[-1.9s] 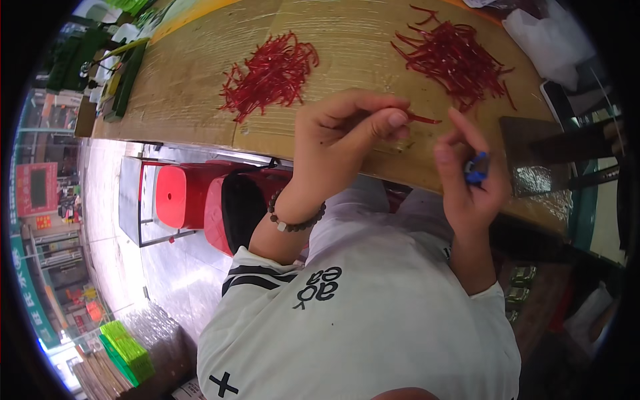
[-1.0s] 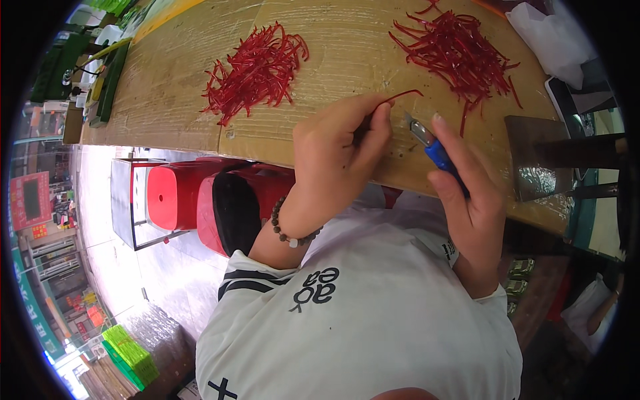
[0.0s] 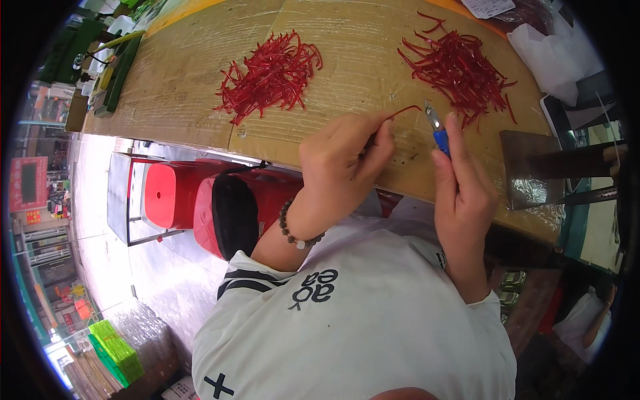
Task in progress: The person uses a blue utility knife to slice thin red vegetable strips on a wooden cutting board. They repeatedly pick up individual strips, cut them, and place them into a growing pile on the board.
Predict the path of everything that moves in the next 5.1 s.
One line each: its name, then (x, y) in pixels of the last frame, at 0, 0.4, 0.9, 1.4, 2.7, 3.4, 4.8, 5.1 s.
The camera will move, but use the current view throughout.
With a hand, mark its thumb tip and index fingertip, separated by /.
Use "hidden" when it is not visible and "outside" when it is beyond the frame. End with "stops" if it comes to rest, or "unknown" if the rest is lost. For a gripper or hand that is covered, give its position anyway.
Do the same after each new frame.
blue utility knife: (440, 137) (488, 173) (484, 179) (472, 179) (417, 152) (416, 154) (454, 193) (452, 191)
left hand: (386, 128)/(386, 116) (440, 72)/(425, 72) (244, 46)/(245, 45) (248, 62)/(250, 60) (385, 125)/(376, 117) (373, 136)/(377, 127) (254, 44)/(257, 30) (236, 55)/(243, 35)
right hand: (428, 158)/(444, 117) (474, 184)/(491, 144) (470, 190)/(483, 145) (460, 191)/(476, 146) (417, 172)/(424, 130) (415, 174)/(420, 131) (439, 210)/(454, 158) (436, 209)/(451, 158)

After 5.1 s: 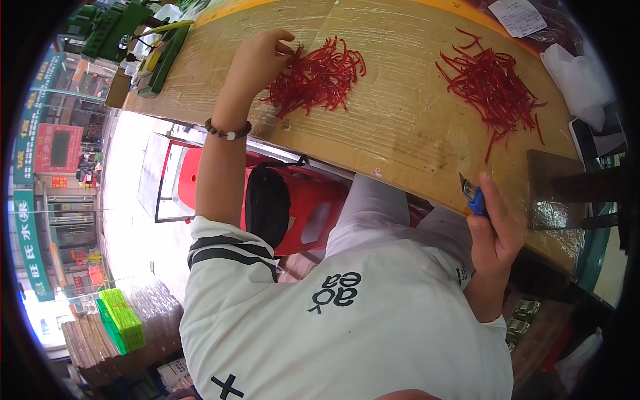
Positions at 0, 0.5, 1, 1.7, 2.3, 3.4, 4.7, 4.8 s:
blue utility knife: (476, 201) (480, 203) (453, 163) (447, 165) (448, 164) (447, 186) (447, 175) (447, 175)
thin red strip: hidden (292, 51) (442, 130) (430, 128) (430, 126) hidden hidden hidden
left hand: (285, 54)/(293, 36) (277, 55)/(276, 47) (424, 136)/(418, 120) (419, 141)/(405, 141) (416, 138)/(405, 140) (333, 109)/(320, 93) (322, 72)/(324, 61) (327, 72)/(328, 60)
right hand: (460, 217)/(478, 169) (462, 219)/(482, 170) (449, 180)/(460, 141) (446, 180)/(455, 143) (447, 179)/(453, 146) (445, 200)/(449, 161) (448, 191)/(454, 153) (447, 191)/(453, 153)

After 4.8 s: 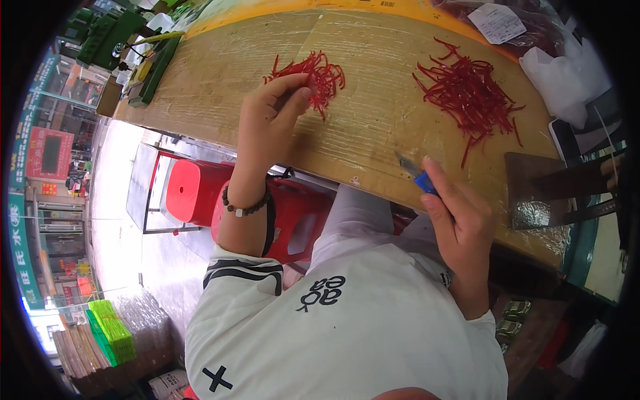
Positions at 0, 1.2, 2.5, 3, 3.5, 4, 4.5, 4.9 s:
blue utility knife: (423, 180) (438, 164) (438, 182) (437, 187) (433, 176) (420, 170) (435, 157) (419, 205)
thin red strip: hidden hidden hidden hidden (408, 129) (402, 132) (399, 139) (408, 117)
left hand: (309, 85)/(310, 74) (399, 128)/(411, 120) (266, 55)/(277, 46) (259, 61)/(261, 55) (389, 134)/(395, 123) (388, 148)/(381, 146) (383, 154)/(375, 151) (392, 125)/(392, 115)
right hand: (424, 195)/(428, 158) (432, 182)/(447, 141) (433, 195)/(445, 157) (430, 199)/(442, 161) (426, 192)/(440, 153) (420, 188)/(425, 151) (438, 176)/(441, 143) (417, 214)/(421, 173)

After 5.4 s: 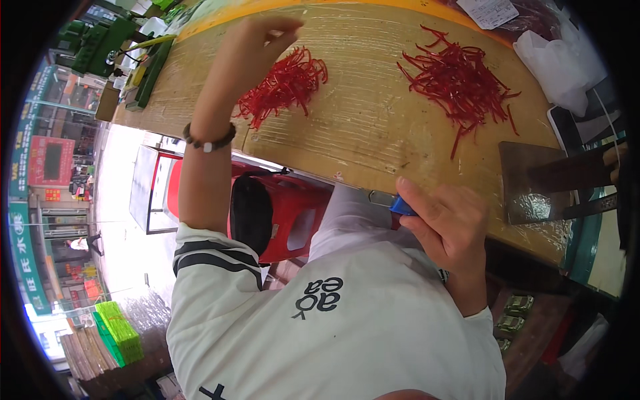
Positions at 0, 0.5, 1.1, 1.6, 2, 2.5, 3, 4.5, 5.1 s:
blue utility knife: (398, 205) (400, 200) (406, 179) (411, 158) (407, 157) (422, 180) (447, 198) (417, 167) (414, 151)
thin red strip: hidden hidden (343, 107) (396, 121) (389, 119) (383, 122) hidden hidden hidden
thin red strip: hidden hidden hidden hidden hidden hidden hidden (384, 114) (381, 127)
left hand: (295, 38)/(302, 25) (270, 72)/(277, 64) (317, 109)/(322, 106) (378, 135)/(376, 128) (377, 138)/(367, 136) (376, 132)/(368, 129) (346, 66)/(336, 48) (366, 112)/(363, 117) (367, 131)/(359, 132)
right hand: (397, 222)/(396, 181) (397, 218)/(398, 178) (402, 200)/(408, 156) (408, 180)/(415, 136) (408, 178)/(412, 135) (417, 190)/(430, 147) (428, 213)/(448, 164) (410, 186)/(422, 142) (413, 172)/(417, 141)

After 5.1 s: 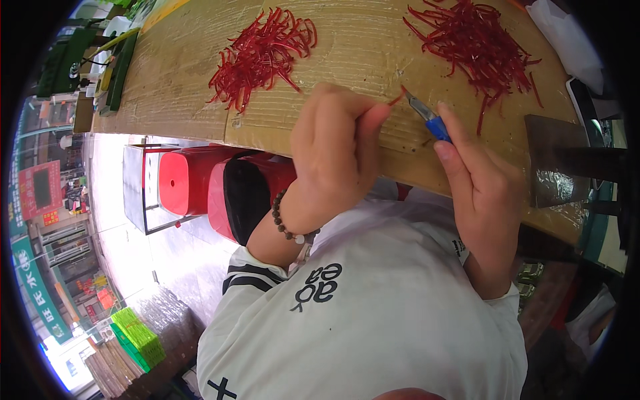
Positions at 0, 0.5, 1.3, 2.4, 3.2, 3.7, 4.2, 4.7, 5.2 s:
blue utility knife: (435, 125) (435, 145) (434, 163) (431, 194) (442, 167) (440, 152) (447, 159) stops
thin red strip: (396, 98) (400, 98) (401, 83) hidden hidden hidden hidden hidden hidden
pair of thin red strips: hidden hidden hidden hidden (390, 81) (410, 106) (429, 114) stops
left hand: (377, 102)/(369, 105) (379, 105)/(372, 104) (381, 89)/(376, 81) (232, 28)/(230, 32) (372, 85)/(366, 68) (367, 105)/(369, 100) (384, 107)/(391, 112) stops
right hand: (436, 151)/(439, 112) (439, 164)/(440, 120) (435, 181)/(438, 132) (426, 214)/(429, 165) (432, 187)/(443, 133) (427, 174)/(443, 124) (427, 176)/(447, 129) stops

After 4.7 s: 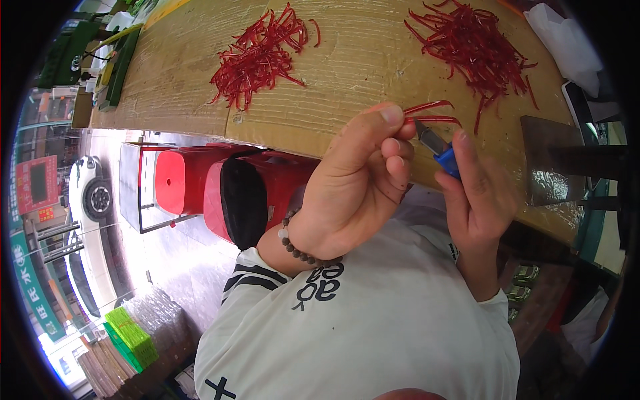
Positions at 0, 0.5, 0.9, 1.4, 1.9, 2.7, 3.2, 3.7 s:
blue utility knife: (446, 158) (444, 157) (446, 152) (469, 166) (451, 176) (470, 178) (443, 166) (444, 154)
pair of thin red strips: (425, 112) (427, 112) (424, 107) (400, 101) (439, 136) (428, 136) (424, 127) (433, 112)
left hand: (381, 107)/(386, 108) (382, 106)/(387, 110) (382, 105)/(385, 109) (362, 114)/(360, 98) (385, 139)/(398, 123) (377, 139)/(387, 110) (387, 135)/(379, 119) (400, 129)/(392, 118)
right hand: (427, 175)/(447, 129) (425, 172)/(445, 130) (428, 168)/(447, 125) (445, 172)/(474, 132) (429, 187)/(449, 145) (441, 188)/(474, 139) (426, 182)/(443, 136) (428, 173)/(448, 126)

